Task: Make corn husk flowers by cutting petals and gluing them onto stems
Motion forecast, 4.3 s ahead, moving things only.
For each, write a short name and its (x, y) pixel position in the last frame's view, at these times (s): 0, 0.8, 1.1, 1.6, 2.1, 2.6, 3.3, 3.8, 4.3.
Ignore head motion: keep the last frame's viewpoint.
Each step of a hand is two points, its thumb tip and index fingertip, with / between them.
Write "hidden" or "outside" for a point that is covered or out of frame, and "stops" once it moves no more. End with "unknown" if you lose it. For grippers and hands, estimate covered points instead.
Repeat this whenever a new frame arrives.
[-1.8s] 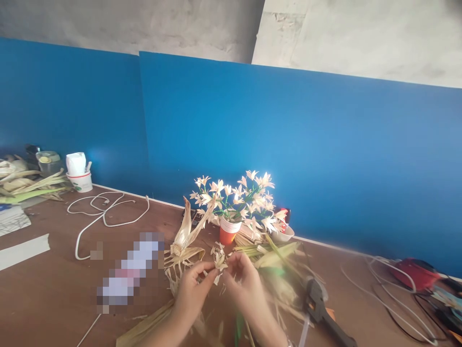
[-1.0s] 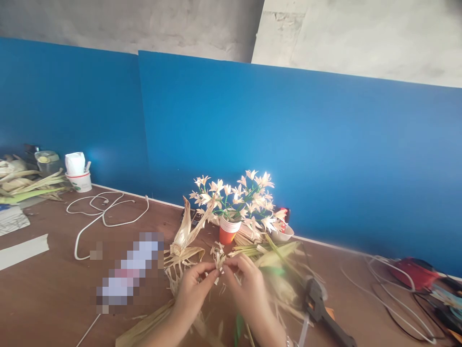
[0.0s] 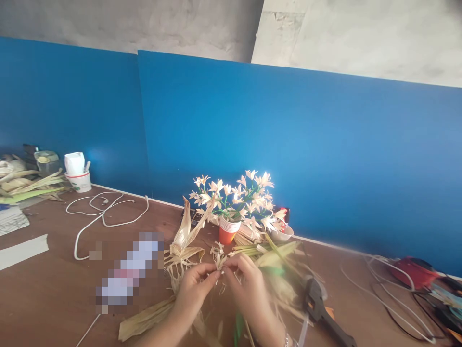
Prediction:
small corn husk flower: (220, 265) (222, 268) (222, 266) (223, 269) (222, 267) (223, 269) (228, 278) (226, 271) (221, 270)
left hand: (221, 270)/(222, 272) (224, 275)/(224, 283) (223, 275)/(221, 278) (223, 279)/(222, 279) (223, 276)/(221, 278) (224, 276)/(223, 280) (225, 281)/(227, 293) (221, 274)/(223, 283) (214, 272)/(216, 283)
right hand: (230, 269)/(225, 273) (230, 268)/(225, 275) (233, 265)/(230, 265) (228, 270)/(228, 278) (227, 266)/(227, 273) (226, 265)/(229, 277) (229, 272)/(232, 279) (229, 265)/(238, 280) (225, 265)/(232, 282)

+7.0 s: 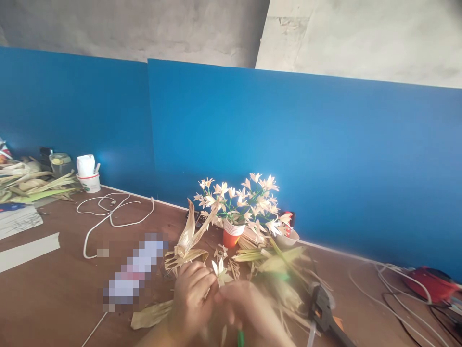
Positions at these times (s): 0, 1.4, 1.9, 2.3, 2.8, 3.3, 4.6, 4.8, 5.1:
small corn husk flower: (220, 271) (233, 280) (234, 280) (235, 281) (236, 278) (228, 265) (227, 263) (225, 266) (223, 268)
black hot glue gun: (325, 314) (325, 314) (325, 314) (325, 314) (325, 314) (325, 314) (251, 257) stops
left hand: (213, 278)/(214, 294) (233, 288)/(231, 292) (233, 286)/(232, 299) (231, 286)/(231, 303) (233, 289)/(234, 301) (216, 276)/(218, 283) (220, 277)/(226, 275) (220, 276)/(224, 279) (219, 270)/(220, 276)
right hand: (220, 287)/(218, 306) (234, 272)/(232, 273) (235, 274)/(232, 272) (234, 272)/(238, 276) (237, 269)/(240, 274) (327, 300)/(317, 289) (236, 267)/(235, 262) (235, 269)/(233, 263) (241, 257)/(239, 251)

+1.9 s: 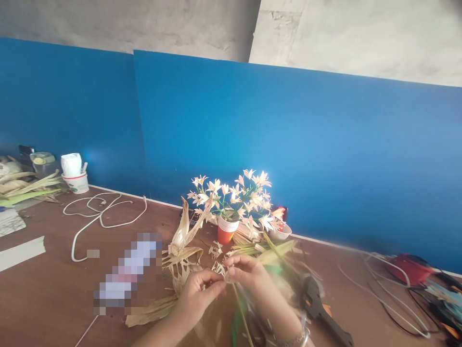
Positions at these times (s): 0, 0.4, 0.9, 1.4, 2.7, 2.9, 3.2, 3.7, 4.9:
small corn husk flower: (227, 276) (229, 277) (229, 273) (222, 261) (221, 260) (220, 262) (217, 265) (214, 250) (215, 250)
black hot glue gun: (316, 307) (316, 307) (316, 307) (316, 307) (244, 253) (244, 252) (246, 252) (230, 281) (230, 281)
left hand: (227, 281)/(226, 294) (225, 282)/(225, 298) (227, 285)/(228, 296) (211, 272)/(212, 280) (214, 273)/(220, 271) (214, 272)/(218, 275) (213, 266)/(214, 272) stops
right hand: (228, 270)/(226, 267) (227, 268)/(232, 271) (230, 265)/(234, 269) (317, 289)/(308, 279) (230, 262)/(229, 257) (228, 265)/(226, 259) (234, 253)/(233, 247) (226, 282)/(227, 287) (223, 279)/(225, 281)

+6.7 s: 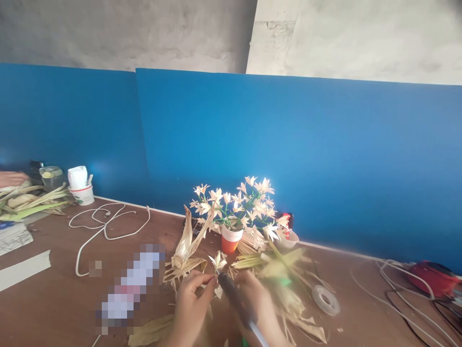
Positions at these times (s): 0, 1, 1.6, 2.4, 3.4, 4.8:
small corn husk flower: (218, 262) (222, 268) (208, 257) (216, 260) (210, 257) (221, 281)
black hot glue gun: (235, 298) (274, 315) (332, 318) (385, 338) (328, 317) (328, 317)
left hand: (215, 278)/(217, 283) (218, 281)/(221, 287) (207, 271)/(207, 276) (207, 275)/(209, 277) (203, 272)/(205, 272) (219, 280)/(219, 290)
right hand: (237, 299)/(236, 301) (272, 301)/(274, 306) (356, 339)/(340, 322) outside/(380, 346) (218, 288)/(212, 287) (232, 271)/(226, 274)

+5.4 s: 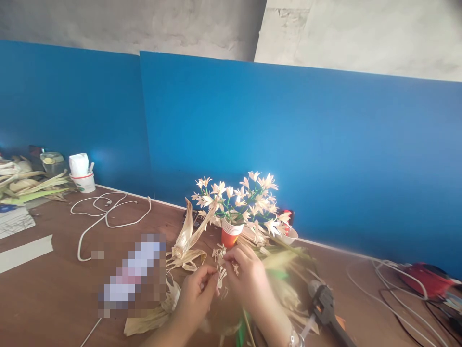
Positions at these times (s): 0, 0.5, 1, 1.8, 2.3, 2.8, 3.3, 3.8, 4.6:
small corn husk flower: (221, 273) (220, 272) (220, 273) (216, 270) (215, 273) (214, 274) (214, 275) (214, 275) (210, 262)
left hand: (220, 273)/(219, 281) (221, 273)/(220, 282) (217, 268)/(218, 276) (213, 274)/(213, 263) (211, 275)/(216, 273) (210, 275)/(216, 276) (211, 275)/(216, 275) (212, 275)/(216, 277) (214, 265)/(211, 261)
right hand: (231, 261)/(226, 265) (231, 261)/(225, 266) (234, 261)/(228, 252) (223, 268)/(226, 280) (225, 272)/(226, 281) (225, 271)/(227, 282) (224, 271)/(226, 282) (224, 272)/(228, 283) (227, 256)/(227, 274)

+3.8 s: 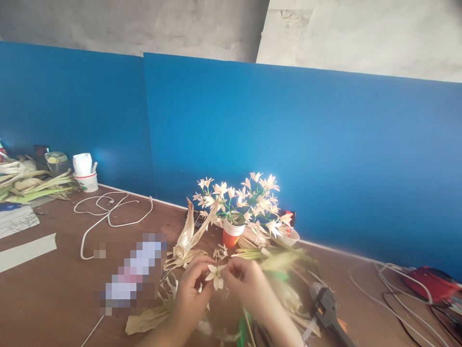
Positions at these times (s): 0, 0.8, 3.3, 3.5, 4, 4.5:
small corn husk flower: (215, 276) (211, 262) (219, 267) (219, 269) (220, 270) (221, 274)
dark-handled scissors: hidden hidden hidden (236, 294) (253, 301) (254, 315)
left hand: (213, 275)/(217, 278) (215, 266)/(212, 262) (223, 274)/(222, 267) (224, 275)/(221, 266) (220, 276)/(221, 272) (219, 278)/(219, 279)
right hand: (225, 273)/(230, 283) (229, 257)/(228, 274) unknown

